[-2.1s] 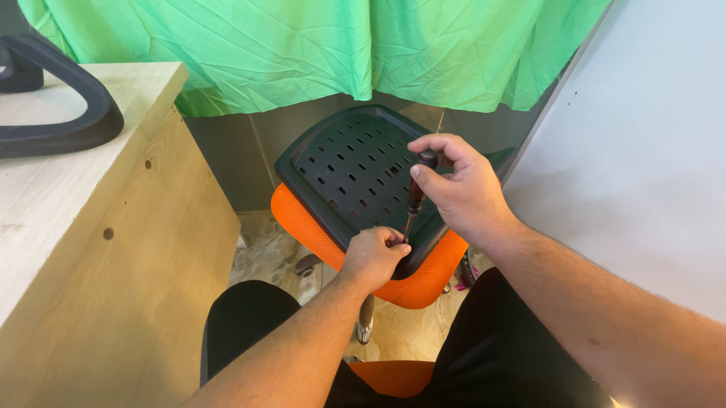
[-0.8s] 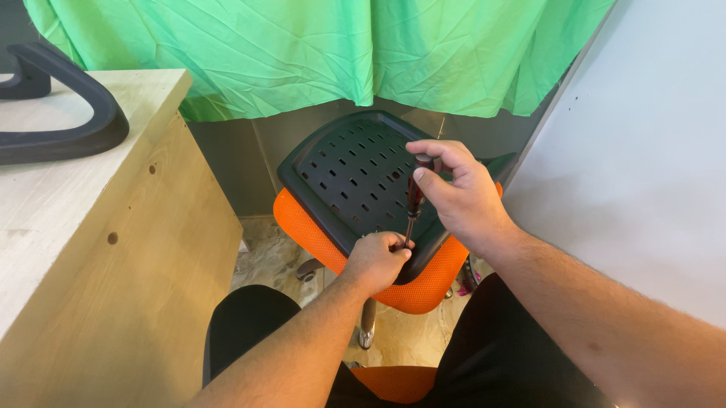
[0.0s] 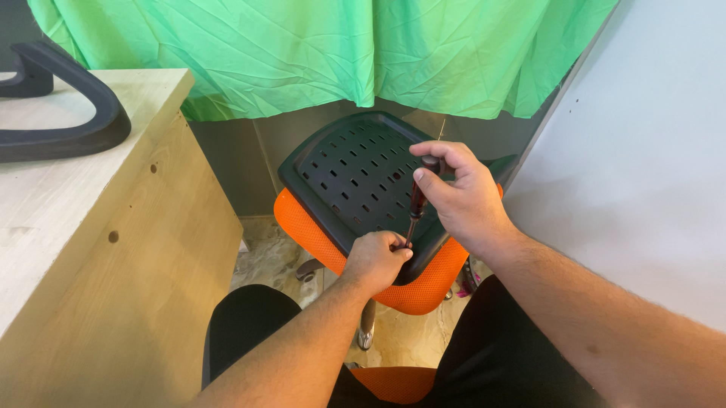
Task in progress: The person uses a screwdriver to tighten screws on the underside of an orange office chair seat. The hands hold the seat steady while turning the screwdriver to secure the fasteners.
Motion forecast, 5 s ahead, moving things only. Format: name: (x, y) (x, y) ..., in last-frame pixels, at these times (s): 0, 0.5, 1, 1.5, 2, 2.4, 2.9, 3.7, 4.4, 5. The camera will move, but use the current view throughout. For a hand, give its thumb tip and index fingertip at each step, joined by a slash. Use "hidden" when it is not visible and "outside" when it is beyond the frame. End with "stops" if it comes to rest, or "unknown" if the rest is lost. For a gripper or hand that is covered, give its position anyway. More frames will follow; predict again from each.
right hand: (421, 176)/(415, 155) (430, 162)/(416, 145) (422, 165)/(420, 147) (435, 161)/(418, 142) (423, 166)/(417, 151) (428, 162)/(417, 146) (431, 159)/(416, 145) (423, 166)/(419, 142) (430, 160)/(420, 139) (423, 169)/(417, 148)

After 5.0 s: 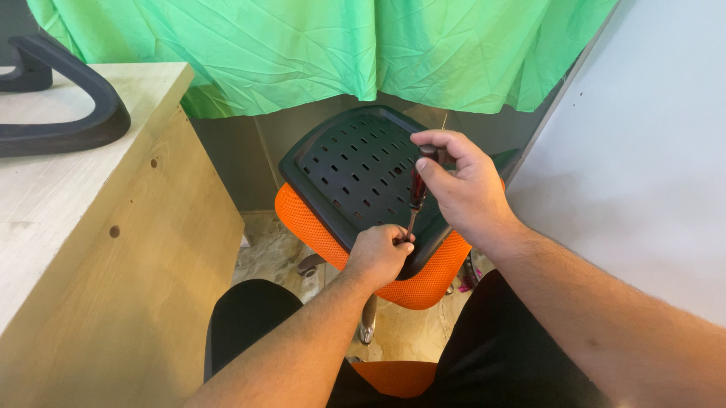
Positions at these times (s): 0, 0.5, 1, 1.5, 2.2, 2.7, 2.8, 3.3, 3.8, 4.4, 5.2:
right hand: (423, 165)/(416, 143) (424, 160)/(407, 142) (419, 165)/(414, 147) (430, 159)/(413, 139) (427, 159)/(412, 135) (416, 157)/(411, 139) (423, 151)/(410, 134) (424, 159)/(408, 130) (419, 161)/(416, 141) stops

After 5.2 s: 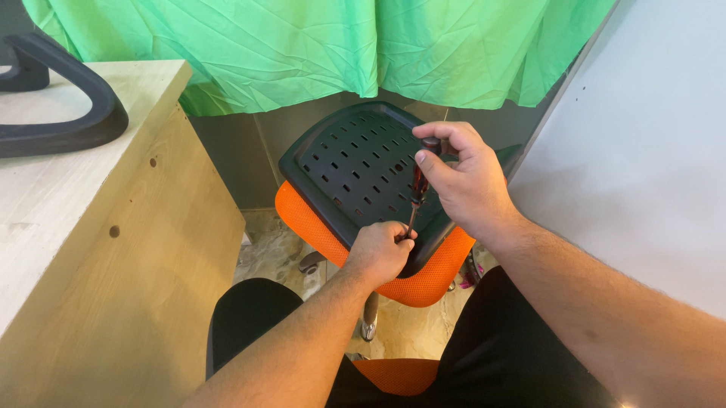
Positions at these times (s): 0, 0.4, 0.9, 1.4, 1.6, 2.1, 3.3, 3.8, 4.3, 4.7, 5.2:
screwdriver with red and black handle: (420, 185) (417, 183) (415, 184) (413, 186) (411, 182) (431, 201) (403, 208) (405, 200) (444, 192) (443, 193) (398, 198)
orange office chair seat: (374, 216) (374, 216) (374, 216) (374, 216) (374, 216) (374, 216) (391, 217) (381, 216) (377, 212) (382, 212) (383, 218)
left hand: (413, 242)/(413, 238) (414, 242)/(407, 240) (412, 243)/(404, 241) (413, 241)/(400, 242) (408, 231)/(393, 236) (418, 227)/(420, 223) (397, 249)/(395, 229) (390, 227)/(382, 216) (423, 220)/(426, 202) (409, 226)/(425, 206) (358, 221)/(367, 199)
right hand: (421, 154)/(417, 135) (424, 152)/(415, 129) (424, 152)/(411, 129) (414, 171)/(409, 130) (416, 163)/(414, 126) (434, 199)/(431, 177) (408, 214)/(406, 193) (414, 203)/(412, 181) (454, 198)/(453, 176) (450, 198)/(452, 178) (410, 206)/(410, 185)

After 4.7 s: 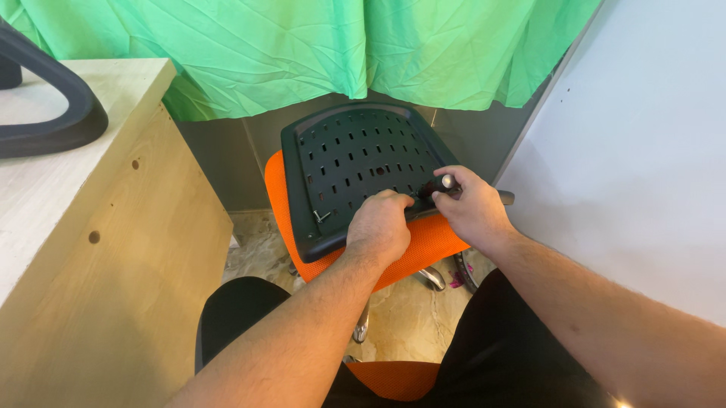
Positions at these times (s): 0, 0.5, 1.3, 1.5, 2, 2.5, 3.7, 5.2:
screwdriver with red and black handle: (429, 190) (383, 196) (423, 193) (434, 194) (437, 194) (401, 202) (395, 194) (368, 196)
black perforated plastic chair panel: (366, 168) (365, 164) (368, 157) (364, 155) (371, 152) (375, 160) (373, 161) (369, 164)
left hand: (395, 224)/(411, 203) (343, 219)/(353, 197) (410, 221)/(413, 210) (422, 226)/(424, 215) (422, 221)/(422, 216) (382, 220)/(382, 215) (391, 223)/(380, 213) (373, 207)/(365, 193)
right hand: (435, 195)/(438, 175) (395, 204)/(395, 183) (429, 198)/(432, 177) (440, 200)/(441, 182) (442, 199)/(441, 187) (402, 206)/(404, 194) (395, 211)/(397, 182) (392, 216)/(391, 192)

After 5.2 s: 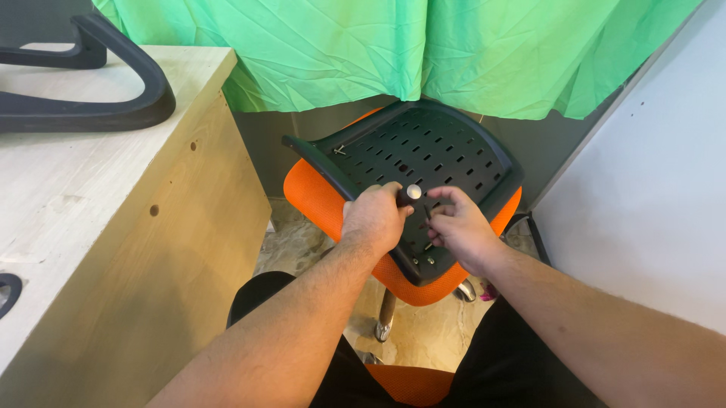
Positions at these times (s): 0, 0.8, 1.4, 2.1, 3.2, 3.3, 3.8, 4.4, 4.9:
screwdriver with red and black handle: (406, 197) (416, 215) (450, 219) (457, 218) (436, 215) (435, 215) (435, 214) (429, 208) (435, 209)
left hand: (411, 208)/(403, 194) (408, 237)/(407, 216) (411, 261)/(384, 222) (412, 249)/(407, 236) (383, 231)/(385, 242) stops
right hand: (429, 220)/(428, 196) (411, 227)/(401, 195) (462, 202)/(457, 203) (468, 197)/(463, 204) (442, 201)/(461, 175) (442, 203)/(458, 180) (441, 201)/(458, 180) (428, 211)/(439, 165) (435, 208)/(453, 175)

